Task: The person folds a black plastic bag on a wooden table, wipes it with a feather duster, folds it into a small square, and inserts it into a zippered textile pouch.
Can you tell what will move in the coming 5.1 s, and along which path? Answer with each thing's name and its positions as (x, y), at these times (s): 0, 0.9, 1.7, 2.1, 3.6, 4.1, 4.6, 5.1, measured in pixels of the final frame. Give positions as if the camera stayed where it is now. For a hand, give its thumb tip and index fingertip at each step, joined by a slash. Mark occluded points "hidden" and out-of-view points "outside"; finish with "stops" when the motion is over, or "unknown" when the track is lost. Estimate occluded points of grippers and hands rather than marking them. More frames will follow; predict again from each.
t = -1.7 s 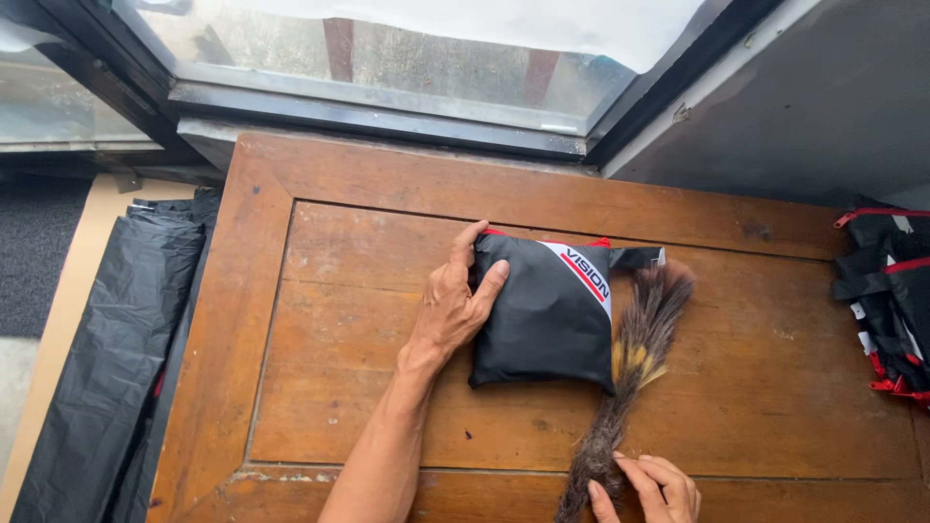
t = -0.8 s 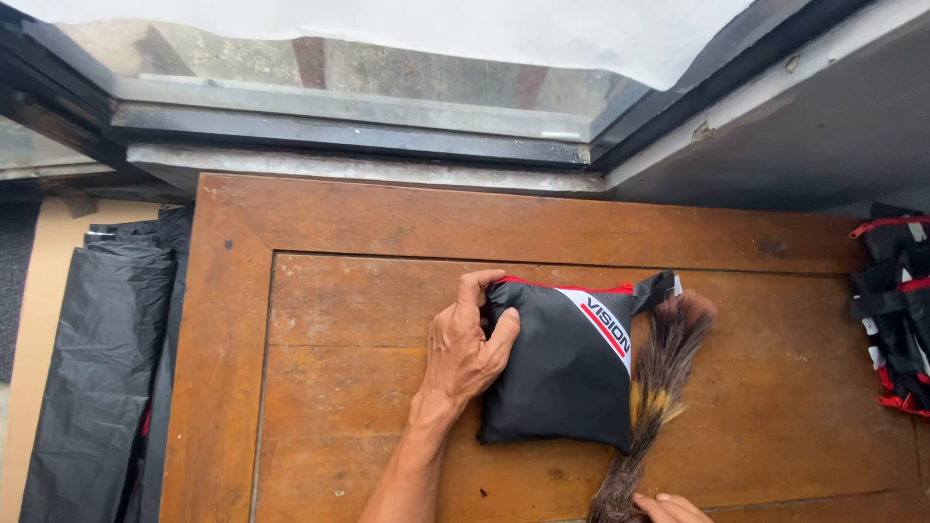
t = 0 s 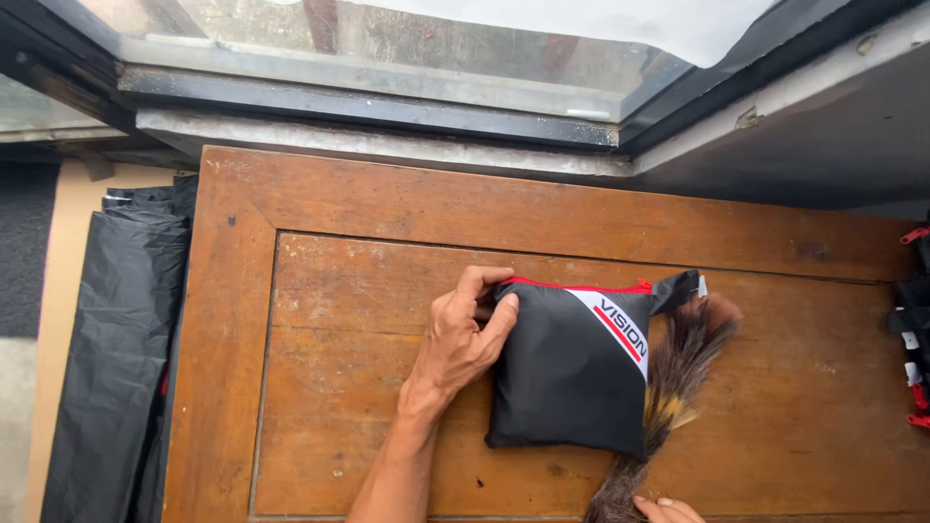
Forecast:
black zippered pouch with VISION logo: (570, 366) (646, 447) (643, 463) (634, 449) (640, 442) (629, 451) (631, 461) (639, 477)
brown feather duster: (670, 408) (781, 408) (625, 436) (721, 390) (646, 464) (696, 398) (662, 403) (769, 376)
left hand: (508, 300)/(509, 278) (553, 369)/(564, 348) (584, 412)/(547, 331) (579, 394)/(554, 335) (572, 418)/(552, 343) (562, 406)/(551, 343) (637, 442)/(551, 335) (588, 520)/outside

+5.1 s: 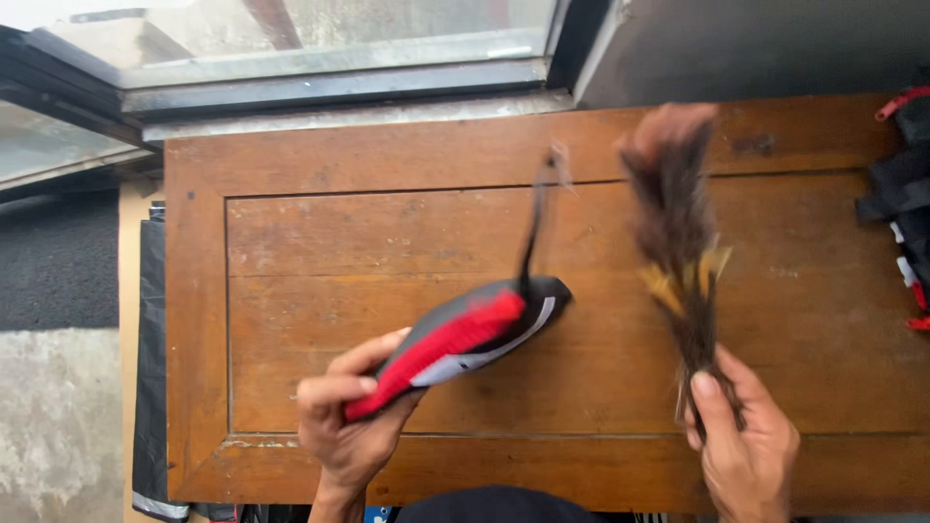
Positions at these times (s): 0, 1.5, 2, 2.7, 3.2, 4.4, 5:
black zippered pouch with VISION logo: (458, 346) (423, 354) (423, 354) (476, 342) (468, 328) (497, 355) (471, 380)
brown feather duster: (683, 276) (498, 462) (538, 380) (533, 323) (480, 409) (607, 313) (565, 334)
left hand: (422, 388)/(365, 386) (279, 388)/(373, 334) (379, 331)/(364, 295) (495, 385)/(402, 258) (284, 314)/(349, 254) (478, 369)/(423, 311) (456, 363)/(406, 297)
right hand: (698, 384)/(706, 347) (585, 466)/(557, 443) (620, 432)/(605, 403) (586, 409)/(575, 364) (564, 444)/(540, 411) (663, 428)/(663, 378) (633, 427)/(624, 381)

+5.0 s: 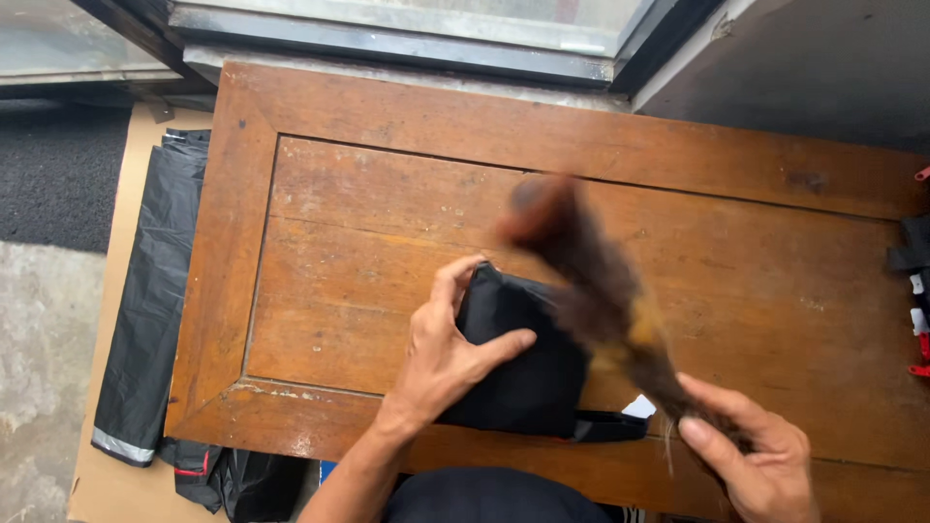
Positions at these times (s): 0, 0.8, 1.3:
black zippered pouch with VISION logo: (520, 356) (494, 313) (536, 300)
brown feather duster: (620, 327) (594, 293) (644, 300)
left hand: (525, 334)/(479, 261) (482, 352)/(448, 306) (528, 348)/(506, 320)
right hand: (679, 425)/(675, 380) (635, 386)/(636, 342) (678, 414)/(676, 375)

